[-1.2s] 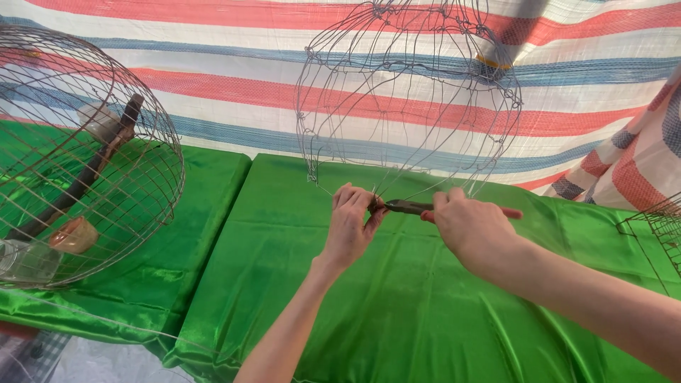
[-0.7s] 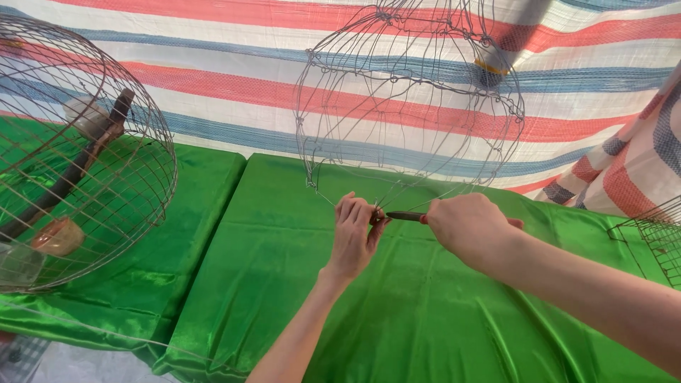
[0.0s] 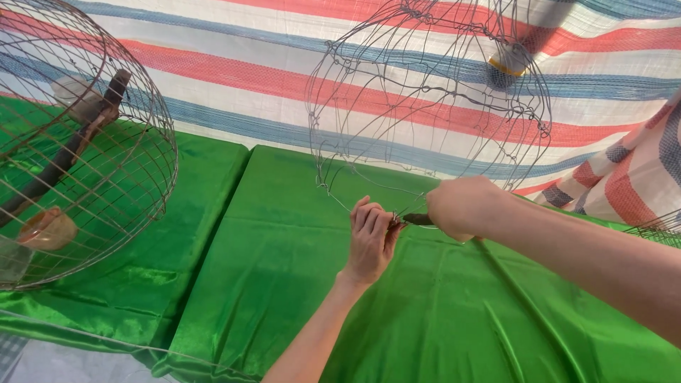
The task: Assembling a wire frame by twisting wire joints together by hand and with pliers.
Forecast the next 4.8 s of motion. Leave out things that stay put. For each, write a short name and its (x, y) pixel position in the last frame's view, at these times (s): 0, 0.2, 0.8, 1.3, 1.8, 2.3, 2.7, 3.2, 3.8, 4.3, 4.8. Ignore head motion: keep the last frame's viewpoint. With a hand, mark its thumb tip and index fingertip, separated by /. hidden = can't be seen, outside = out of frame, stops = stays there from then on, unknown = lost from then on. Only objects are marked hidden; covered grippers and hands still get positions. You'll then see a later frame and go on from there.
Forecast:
silver wire cage frame: (428, 112) (426, 112) (442, 103) (450, 92) (453, 86) (453, 87) (448, 90) (446, 87) (441, 91) stops
red-handled pliers: (436, 222) (437, 220) (438, 230) (423, 192) (414, 185) (416, 185) (405, 167) (399, 169) (402, 174) (400, 173) (395, 191)
left hand: (404, 222)/(395, 224) (402, 221)/(393, 221) (407, 215)/(404, 214) (405, 214)/(403, 205) (405, 207)/(403, 201) (404, 211)/(400, 204) (396, 212)/(391, 208) (396, 206)/(391, 205) (390, 213)/(384, 206) (385, 212)/(380, 201) (390, 214)/(388, 191)
right hand: (472, 225)/(463, 227) (471, 232)/(459, 230) (437, 240)/(436, 224) (428, 193)/(412, 174) (421, 191)/(400, 174) (416, 182)/(395, 177) (392, 168)/(390, 163) (389, 168)/(386, 161) (387, 170)/(386, 167) (386, 171)/(384, 170) (397, 187)/(380, 182)

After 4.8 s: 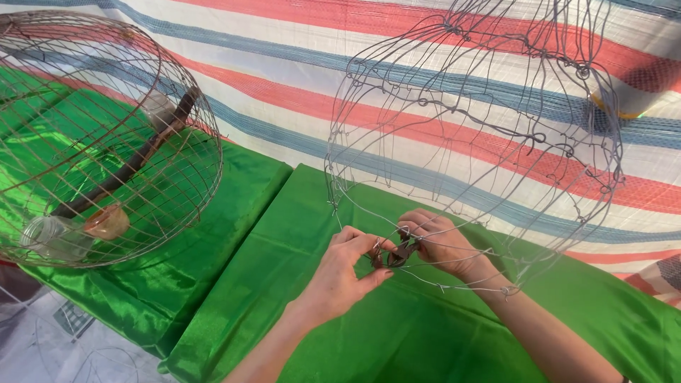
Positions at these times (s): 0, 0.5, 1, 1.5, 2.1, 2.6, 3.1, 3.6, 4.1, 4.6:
silver wire cage frame: (477, 143) (476, 141) (475, 137) (471, 141) (469, 156) (465, 155) (464, 155) (456, 160) (436, 191) (434, 220)
red-handled pliers: (410, 245) (426, 270) (420, 287) (414, 330) (409, 358) (406, 382) outside outside stops
left hand: (389, 275)/(393, 248) (397, 264)/(392, 255) (398, 261)/(395, 254) (403, 266)/(405, 254) (404, 282)/(421, 266) (425, 283)/(433, 283) (411, 275)/(413, 237) (400, 268)/(402, 270) (370, 301)/(377, 275) (348, 306)/(342, 282)
right hand: (422, 236)/(401, 228) (425, 274)/(408, 266) (397, 283)/(414, 308) (387, 304)/(401, 331) (387, 321)/(393, 347) (384, 335)/(391, 362) (458, 374)/outside (576, 264)/(606, 242) (488, 302)/(477, 257) (486, 296)/(478, 255)

